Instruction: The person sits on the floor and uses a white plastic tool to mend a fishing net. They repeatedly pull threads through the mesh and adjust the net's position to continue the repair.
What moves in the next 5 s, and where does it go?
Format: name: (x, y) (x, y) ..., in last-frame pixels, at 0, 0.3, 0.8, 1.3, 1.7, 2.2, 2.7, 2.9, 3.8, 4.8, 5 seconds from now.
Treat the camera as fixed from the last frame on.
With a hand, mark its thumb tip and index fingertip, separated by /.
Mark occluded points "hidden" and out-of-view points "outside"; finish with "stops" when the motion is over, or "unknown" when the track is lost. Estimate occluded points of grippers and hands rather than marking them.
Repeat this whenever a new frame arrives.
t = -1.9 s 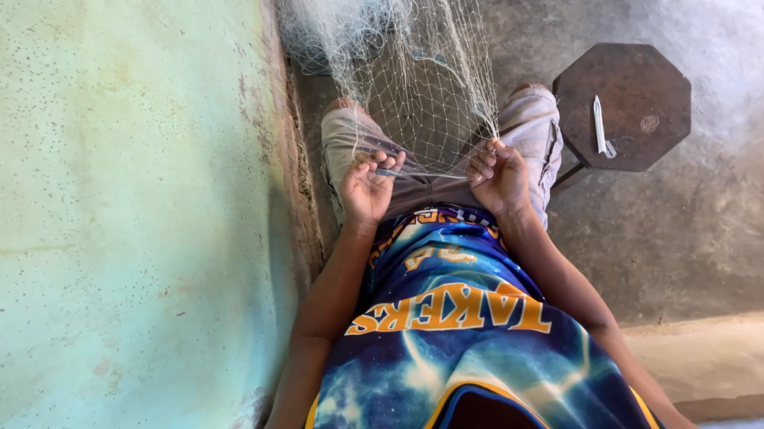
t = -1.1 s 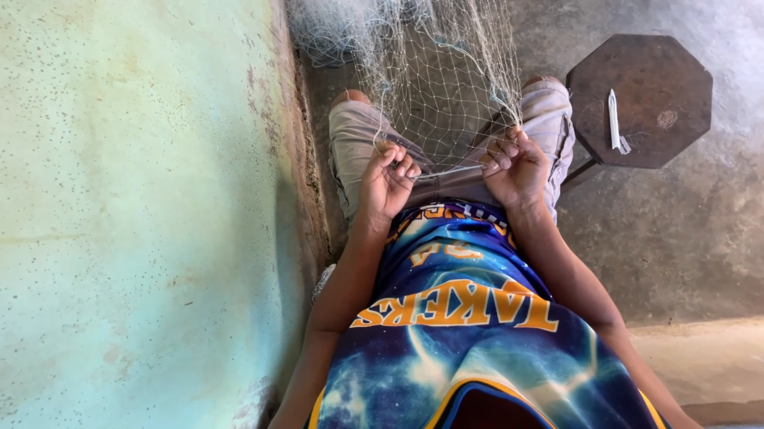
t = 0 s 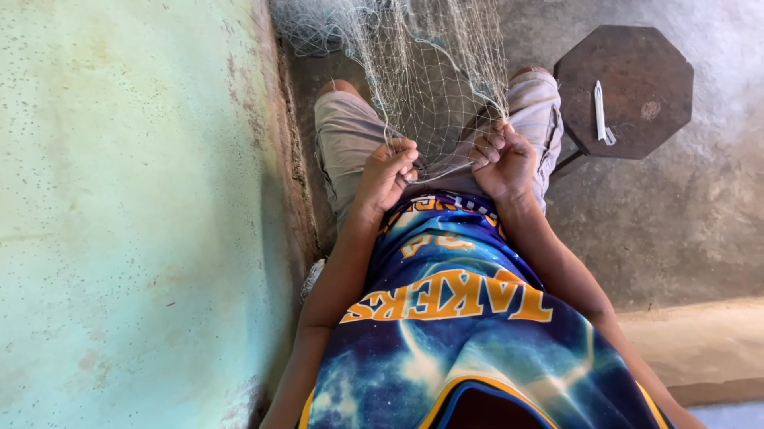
pale mesh fishing net: (427, 81) (427, 77) (428, 69) (427, 73) (426, 70) (367, 23) (376, 38) (376, 42) (400, 58) (419, 74) (417, 69)
small metal blade: (610, 137) (610, 137) (610, 137) (610, 137) (610, 137) (613, 139) (616, 140) (612, 146) hidden (498, 132) (495, 129)
left hand: (415, 154)/(414, 145) (410, 150)/(408, 143) (411, 143)/(402, 140) (420, 149)/(415, 134) (425, 150)/(433, 138) (375, 148)/(386, 132) (377, 150)/(388, 135) (374, 150)/(385, 136) (373, 146)/(381, 143) (408, 146)/(387, 154) (414, 144)/(389, 154)
right hand: (507, 129)/(501, 124) (506, 129)/(502, 123) (501, 133)/(495, 127) (495, 135)/(487, 130) (485, 134)/(478, 130) (608, 122)/(611, 114) (602, 157)/(618, 143) (611, 153)/(616, 148) (509, 129)/(502, 123) (513, 134)/(507, 129) (509, 126)/(503, 121)

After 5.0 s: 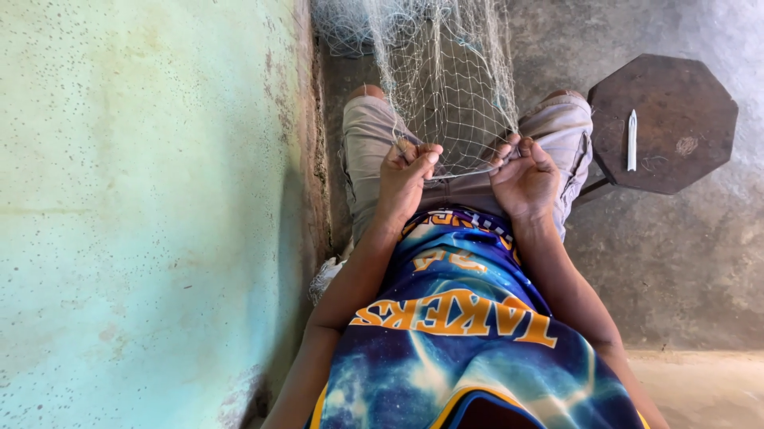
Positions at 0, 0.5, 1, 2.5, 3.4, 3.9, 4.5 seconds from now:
pale mesh fishing net: (448, 83) (416, 62) (415, 61) (412, 74) (413, 78) (422, 87) (426, 89)
small metal blade: (521, 150) (477, 132) (460, 139) (456, 141) hidden hidden hidden
left hand: (436, 157)/(410, 164) (446, 147)/(421, 155) (447, 148)/(426, 155) (445, 153)/(427, 160) (405, 157)/(397, 160) (423, 163)/(412, 155) (429, 163)/(421, 154)
right hand: (535, 148)/(529, 143) (476, 139)/(481, 134) (450, 155)/(459, 142) (457, 149)/(457, 145) (481, 142)/(474, 142) (492, 144)/(484, 141) (488, 142)/(481, 138)

